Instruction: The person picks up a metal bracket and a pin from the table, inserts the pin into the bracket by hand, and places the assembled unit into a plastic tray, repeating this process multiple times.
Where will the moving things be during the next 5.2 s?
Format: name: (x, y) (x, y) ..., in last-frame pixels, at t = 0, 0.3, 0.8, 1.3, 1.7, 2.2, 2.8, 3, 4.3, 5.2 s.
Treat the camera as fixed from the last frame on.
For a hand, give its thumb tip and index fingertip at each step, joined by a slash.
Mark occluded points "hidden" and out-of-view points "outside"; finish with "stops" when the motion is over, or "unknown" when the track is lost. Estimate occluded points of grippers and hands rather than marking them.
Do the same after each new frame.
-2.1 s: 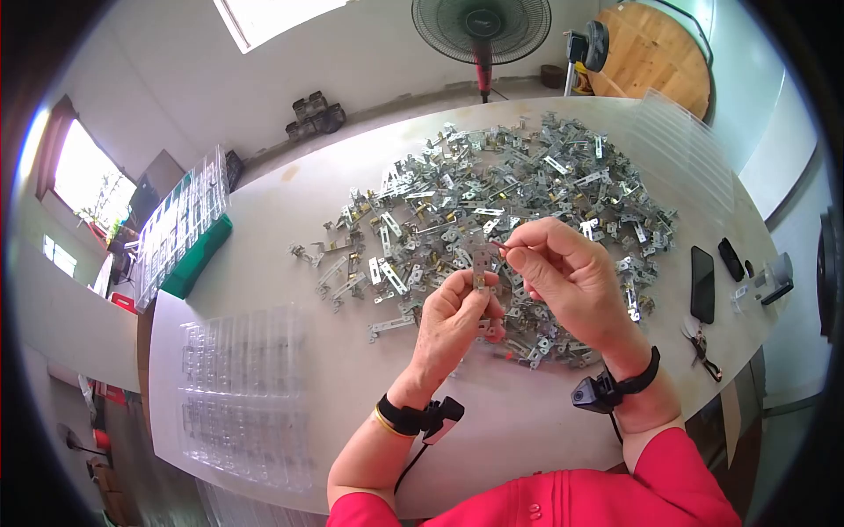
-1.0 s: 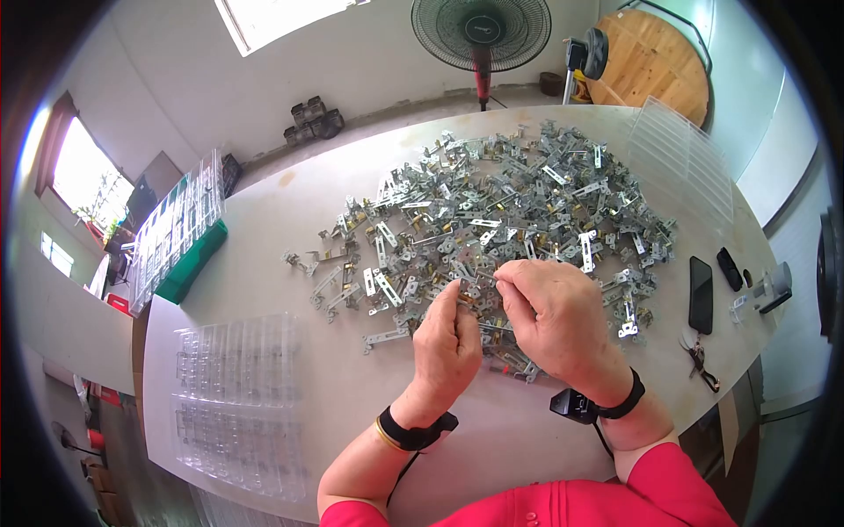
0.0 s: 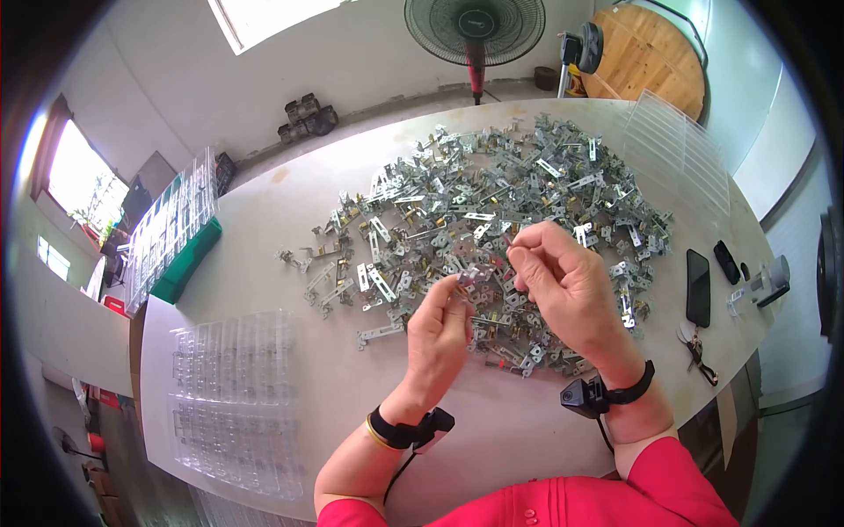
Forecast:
slotted metal bracket: (467, 282) (458, 269) (457, 272) (471, 277) (486, 282) (490, 297) (482, 301) (480, 289) (460, 278) (466, 302)
small metal pin: (506, 249) (489, 265) (493, 268) (490, 269) (496, 274) (504, 246) (483, 290) (500, 265) (476, 280) (479, 293)
left hand: (461, 296)/(471, 277) (453, 291)/(463, 273) (449, 296)/(453, 270) (455, 296)/(463, 274) (458, 305)/(473, 277) (475, 307)/(486, 284) (478, 311)/(484, 290) (465, 297)/(467, 271) (460, 292)/(466, 287) (482, 304)/(469, 299)
right hand: (515, 257)/(517, 256) (504, 272)/(509, 270) (508, 274)/(515, 275) (514, 270)/(503, 268) (510, 269)/(495, 277) (509, 260)/(512, 269) (499, 297)/(502, 292) (511, 265)/(514, 267) (495, 286)/(497, 289) (498, 294)/(497, 287)

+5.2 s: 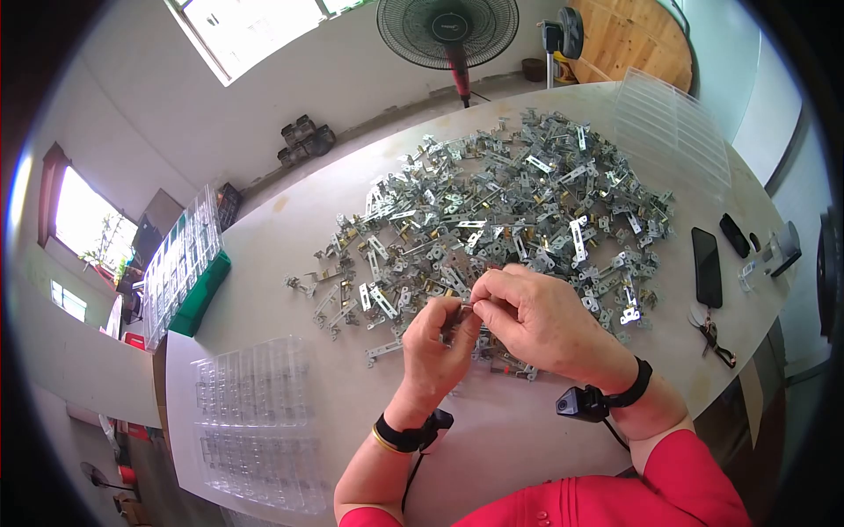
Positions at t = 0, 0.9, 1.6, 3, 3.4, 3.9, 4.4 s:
slotted metal bracket: (460, 314) (450, 301) (468, 317) (479, 293) (473, 282) (472, 287) (475, 294)
small metal pin: (467, 306) (466, 291) (473, 297) (488, 270) (490, 257) (478, 287) (477, 307)
left hand: (477, 314)/(463, 310) (446, 307)/(451, 306) (474, 321)/(458, 318) (464, 314)/(469, 304) (463, 309)/(464, 301) (468, 309)/(456, 297) (470, 313)/(460, 300)
right hand: (485, 305)/(484, 298) (485, 291)/(487, 288) (492, 293)/(484, 295) (496, 269)/(498, 275) (502, 260)/(504, 256) (488, 290)/(494, 288) (490, 303)/(497, 298)

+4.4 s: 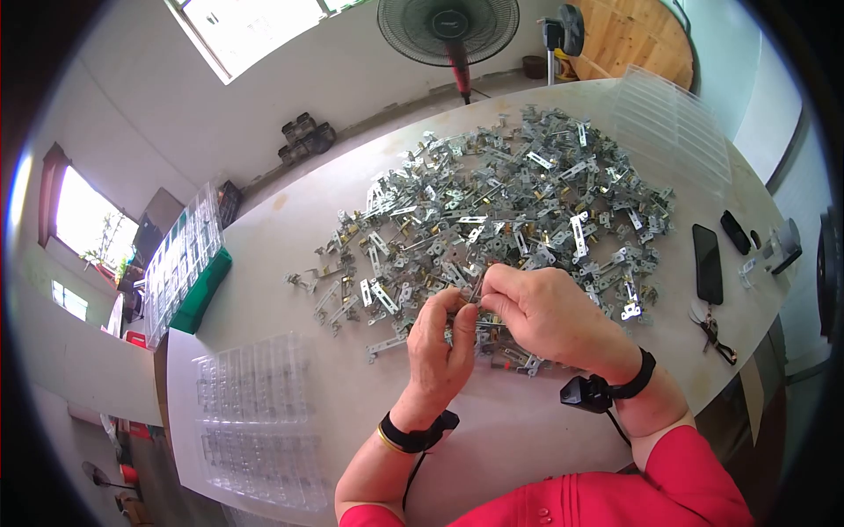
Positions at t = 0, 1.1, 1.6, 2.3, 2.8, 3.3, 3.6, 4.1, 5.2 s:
slotted metal bracket: (476, 289) (492, 289) (270, 293) (204, 444) (209, 438) hidden hidden hidden hidden
small metal pin: (477, 302) (497, 241) (491, 269) (438, 356) (437, 364) (452, 334) (492, 315) (489, 310) (451, 428)
slotted metal bracket: (450, 368) (450, 368) (450, 368) (450, 368) (450, 368) (450, 368) (450, 368) (451, 355) (430, 293)
left hand: (471, 307)/(460, 295) (485, 310)/(472, 299) (267, 326)/(261, 321) (208, 453)/(206, 455) (212, 450)/(210, 451) (221, 410)/(216, 409) (392, 380)/(380, 369) (464, 369)/(441, 361) (416, 311)/(413, 307)
right hand: (491, 298)/(498, 292) (508, 248)/(502, 249) (509, 269)/(498, 261) (447, 355)/(450, 358) (445, 366)/(446, 364) (461, 344)/(460, 340) (503, 327)/(500, 321) (517, 323)/(511, 314) (472, 429)/(472, 420)

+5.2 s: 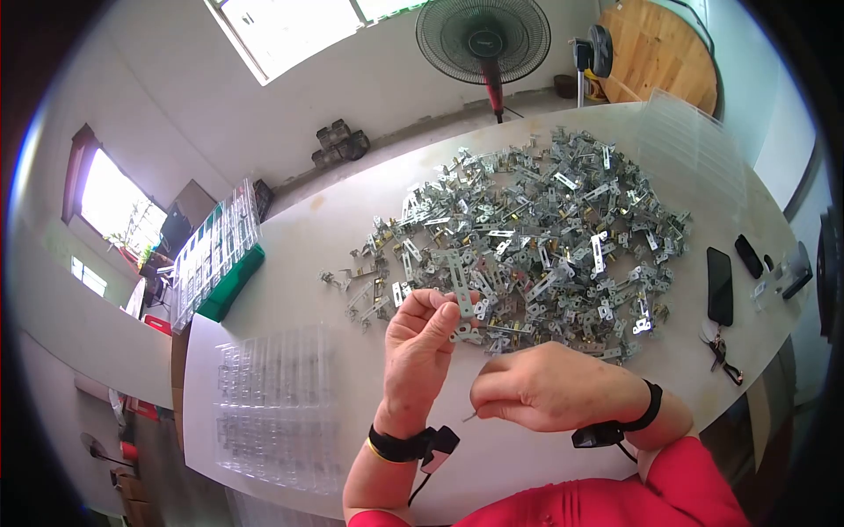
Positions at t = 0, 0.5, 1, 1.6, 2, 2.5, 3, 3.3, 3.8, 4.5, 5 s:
small metal pin: (471, 416) (496, 297) (495, 291) (483, 292) (488, 302) (494, 307) (487, 302) (492, 301) (496, 307) (496, 315) (492, 318)
slotted metal bracket: (462, 292) (501, 355) (498, 329) (469, 325) (472, 328) (487, 327) (493, 326) (470, 322) (471, 330) (499, 331) (484, 340)
left hand: (448, 308)/(446, 304) (479, 365)/(479, 354) (508, 333)/(496, 315) (458, 306)/(478, 318) (461, 307)/(478, 320) (478, 317)/(487, 328) (491, 325)/(495, 334) (454, 311)/(475, 325) (461, 314)/(479, 327) (492, 328)/(496, 342) (476, 317)/(491, 337)
right hand: (490, 418)/(490, 411) (510, 296)/(511, 295) (503, 292)/(506, 296) (499, 295)/(504, 293) (500, 302)/(507, 302) (505, 311)/(508, 306) (504, 310)/(504, 308) (509, 304)/(514, 303) (510, 308)/(517, 306) (505, 311)/(507, 321) (504, 322)/(506, 318)

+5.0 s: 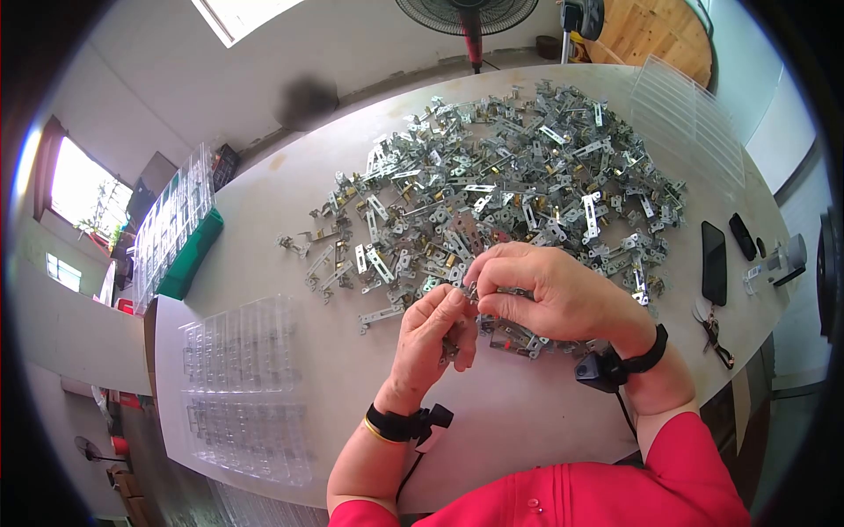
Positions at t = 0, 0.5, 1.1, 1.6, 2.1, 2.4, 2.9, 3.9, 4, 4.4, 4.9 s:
small metal pin: (472, 292) (493, 235) (485, 255) (469, 281) (469, 296) (471, 288) (483, 257) (480, 280) (480, 280) (474, 287) (476, 295)
slotted metal bracket: (462, 316) (454, 275) (438, 276) (458, 314) (466, 322) (471, 328) (455, 317) (474, 309) (473, 310) (479, 304) (478, 325)
left hand: (452, 289)/(470, 312) (442, 293)/(443, 253) (433, 288)/(450, 272) (447, 291)/(466, 283) (472, 304)/(475, 294) (484, 312)/(486, 304) (447, 291)/(467, 293) (471, 308)/(473, 299) (471, 309)/(473, 299) (482, 312)/(479, 304) (502, 325)/(493, 314)
right hand: (487, 298)/(490, 292) (497, 240)/(498, 252) (497, 260)/(504, 263) (490, 283)/(491, 277) (489, 298)/(488, 289) (488, 293)/(486, 284) (501, 268)/(502, 263) (506, 279)/(493, 272) (508, 276)/(492, 275) (501, 277)/(491, 284) (492, 294)/(494, 292)

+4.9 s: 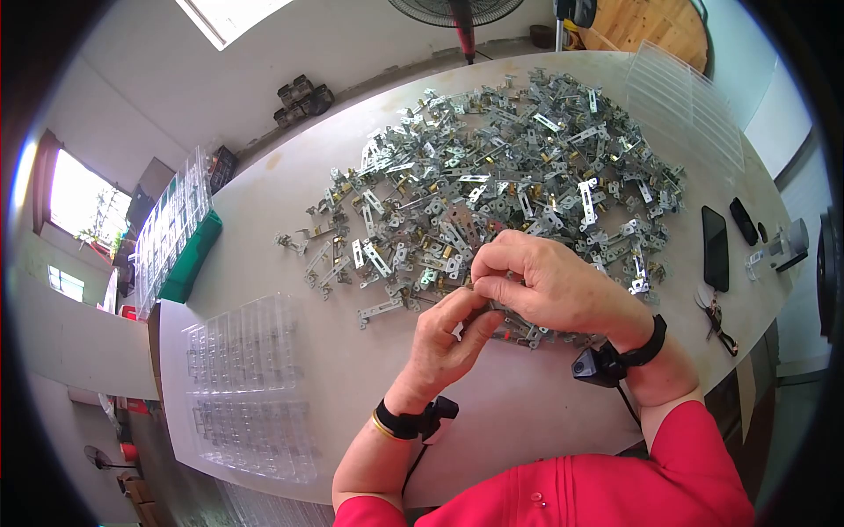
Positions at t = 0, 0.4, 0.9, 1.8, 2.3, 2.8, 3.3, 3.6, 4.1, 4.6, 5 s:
small metal pin: (471, 286) (476, 278) (490, 243) (469, 291) (466, 279) (478, 297) (489, 228) (469, 266) (478, 263) (484, 234) (487, 237)
slotted metal bracket: (475, 316) (464, 302) (475, 272) (481, 301) (433, 278) (450, 298) (468, 271) (455, 266) (466, 268) (460, 257) (478, 263)
left hand: (499, 316)/(490, 304) (484, 297)/(472, 292) (441, 287)/(459, 272) (484, 305)/(469, 273) (420, 278)/(408, 262) (409, 273)/(420, 255) (441, 286)/(451, 291) (435, 282)/(441, 280) (447, 290)/(450, 283) (427, 280)/(436, 277) (448, 275)/(460, 269)
right hand: (487, 284)/(490, 282) (491, 275)/(493, 274) (498, 243)/(502, 252) (485, 287)/(485, 285) (479, 276)/(480, 277) (490, 300)/(490, 300) (499, 239)/(497, 239) (486, 268)/(487, 266) (487, 271)/(497, 268) (504, 244)/(508, 241) (497, 238)/(491, 241)

